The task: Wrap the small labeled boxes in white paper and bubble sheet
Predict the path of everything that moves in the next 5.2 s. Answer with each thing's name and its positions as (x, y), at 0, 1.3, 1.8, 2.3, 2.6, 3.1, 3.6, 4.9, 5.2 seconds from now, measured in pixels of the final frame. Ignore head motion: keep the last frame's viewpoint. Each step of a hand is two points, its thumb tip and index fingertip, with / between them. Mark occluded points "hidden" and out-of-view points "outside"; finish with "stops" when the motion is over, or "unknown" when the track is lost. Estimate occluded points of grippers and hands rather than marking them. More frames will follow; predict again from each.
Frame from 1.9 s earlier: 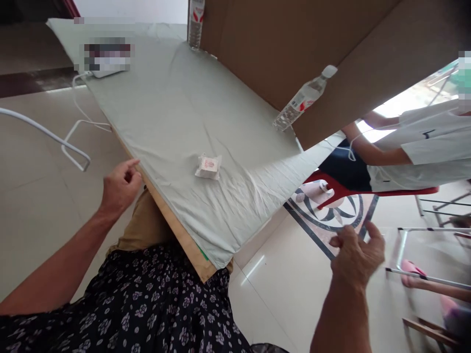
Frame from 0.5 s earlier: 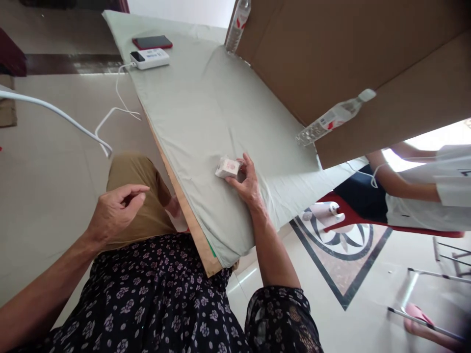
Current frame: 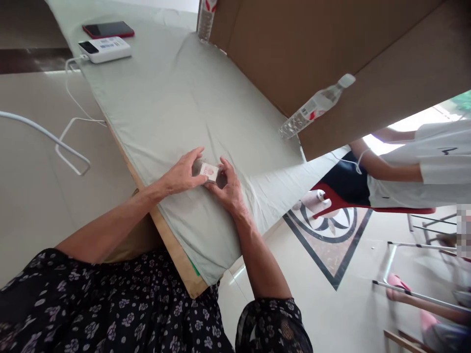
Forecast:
small cream box with red label: (209, 173) (211, 168) (205, 174) (205, 170) (204, 168) (208, 164) (208, 164) (266, 172) (266, 171)
translucent white bubble sheet: (208, 173) (217, 160) (209, 165) (212, 164) (213, 159) (213, 160) (213, 155) (208, 165) (208, 165)
left hand: (205, 177)/(204, 149) (218, 156)/(217, 143) (213, 150)/(207, 153) (203, 142)/(200, 146) (201, 138)/(198, 144) (192, 154)/(191, 154) (187, 144)/(192, 135) (202, 194)/(204, 159) (201, 194)/(203, 159)
right hand: (205, 184)/(218, 157) (228, 129)/(229, 136) (215, 149)/(221, 155) (235, 151)/(231, 159) (229, 150)/(226, 157) (231, 153)/(229, 159) (234, 155)/(237, 147) (262, 177)/(275, 165) (247, 182)/(251, 173)

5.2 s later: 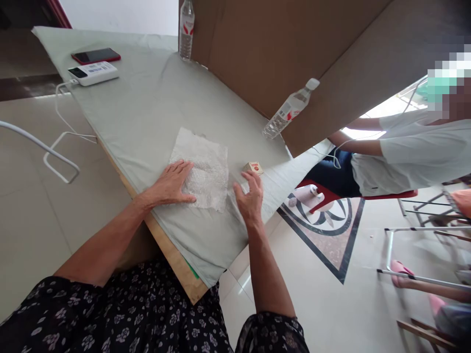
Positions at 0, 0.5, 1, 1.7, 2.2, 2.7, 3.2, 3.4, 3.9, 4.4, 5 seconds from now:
small cream box with red label: (254, 170) (254, 170) (254, 170) (196, 174) (196, 174) (195, 172) (195, 173) (195, 173) (195, 173) (198, 174) (200, 178)
left hand: (194, 198)/(193, 165) (195, 199)/(194, 165) (196, 197)/(194, 164) (178, 184)/(184, 156) (179, 185)/(187, 158) (179, 185)/(187, 158) (176, 183)/(183, 157) (173, 196)/(179, 173) (188, 183)/(188, 183) (195, 171)/(191, 174) (197, 174)/(193, 178)
right hand: (237, 183)/(240, 173) (200, 169)/(200, 158) (249, 171)/(262, 161) (197, 183)/(194, 166) (197, 182)/(198, 163) (197, 182)/(198, 162) (202, 186)/(204, 164) (200, 207)/(196, 195) (204, 182)/(202, 185) (200, 172)/(203, 177) (204, 175)/(205, 179)

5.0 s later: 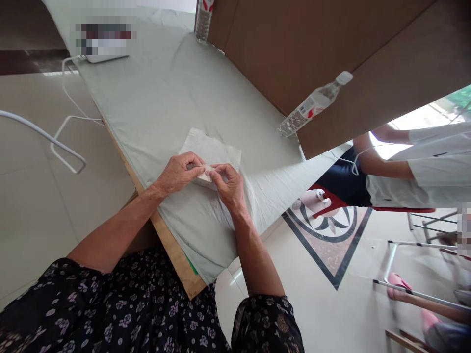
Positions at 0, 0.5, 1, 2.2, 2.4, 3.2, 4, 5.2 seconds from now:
translucent white bubble sheet: (210, 160) (210, 160) (210, 162) (210, 165) (209, 162) (205, 160) (207, 158) (221, 166)
left hand: (205, 168)/(200, 172) (204, 169)/(201, 170) (204, 170)/(201, 170) (207, 172)/(201, 172) (205, 170)/(201, 171) (185, 167)/(186, 162) (188, 167)/(189, 167) (206, 173)/(206, 174)
right hand: (211, 170)/(213, 175) (212, 170)/(213, 174) (213, 169)/(216, 164) (231, 173)/(227, 172) (209, 179)/(204, 176) (206, 178)/(199, 177) (204, 176)/(200, 178) (221, 174)/(239, 164)

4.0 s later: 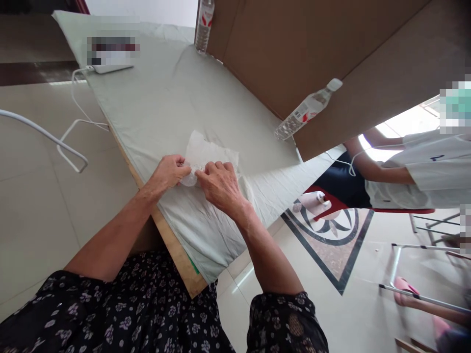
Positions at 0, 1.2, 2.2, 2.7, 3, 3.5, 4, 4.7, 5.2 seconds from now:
translucent white bubble sheet: (208, 158) (219, 167) (217, 163) (218, 163) (218, 162) (214, 163) (214, 162) (215, 158) (217, 155)
left hand: (189, 168)/(190, 168) (206, 174)/(206, 175) (209, 174)/(207, 173) (209, 175)/(206, 174) (210, 174)/(206, 173) (204, 177)/(207, 167) (204, 174)/(207, 170) (208, 176)/(210, 166) (207, 178)/(212, 160)
right hand: (204, 177)/(201, 179) (221, 175)/(238, 166) (218, 172)/(236, 157) (219, 176)/(233, 157) (219, 173)/(234, 153) (216, 173)/(227, 154) (216, 173)/(226, 155) (214, 181)/(213, 157) (215, 180)/(215, 153)

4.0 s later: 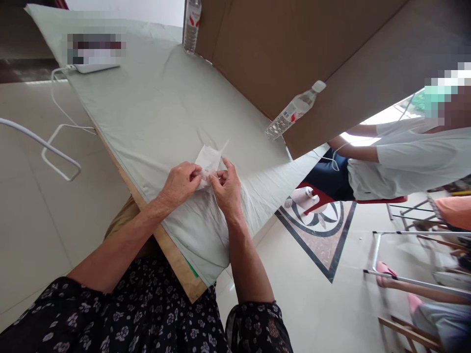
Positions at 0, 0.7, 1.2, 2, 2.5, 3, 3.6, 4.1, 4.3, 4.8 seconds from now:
small cream box with red label: (205, 179) (206, 176) hidden hidden (203, 181) (201, 185) (199, 186) stops
translucent white bubble sheet: (208, 164) (209, 159) (211, 157) (209, 161) (206, 180) (201, 185) (202, 179) (201, 179) (200, 181) (201, 177)
left hand: (199, 176)/(202, 172) (202, 178)/(204, 167) (202, 180)/(205, 162) (201, 180)/(205, 179) (199, 181)/(199, 164) (195, 187)/(200, 175) (202, 187)/(204, 172) (202, 193)/(204, 167) (202, 192)/(204, 168) (201, 180)/(203, 166)
right hand: (210, 175)/(220, 156) (208, 183)/(207, 159) (210, 182)/(209, 155) (207, 156)/(209, 156) (206, 176)/(204, 177) (205, 187)/(201, 177) (214, 178)/(212, 176) (204, 182)/(196, 182) (205, 180)/(201, 179) (198, 189)/(213, 161)

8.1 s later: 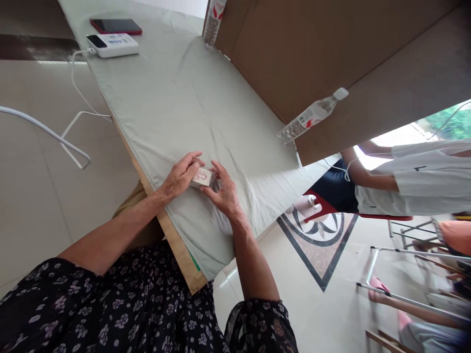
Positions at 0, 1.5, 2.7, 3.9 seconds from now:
translucent white bubble sheet: (204, 177) (207, 172) (201, 170) (213, 160)
left hand: (198, 162)/(202, 154) (196, 166)/(197, 153) (204, 175)/(204, 153) (211, 147)/(208, 134)
right hand: (199, 186)/(209, 160) (218, 176)/(219, 169) (211, 167)/(207, 171) (240, 111)/(238, 119)

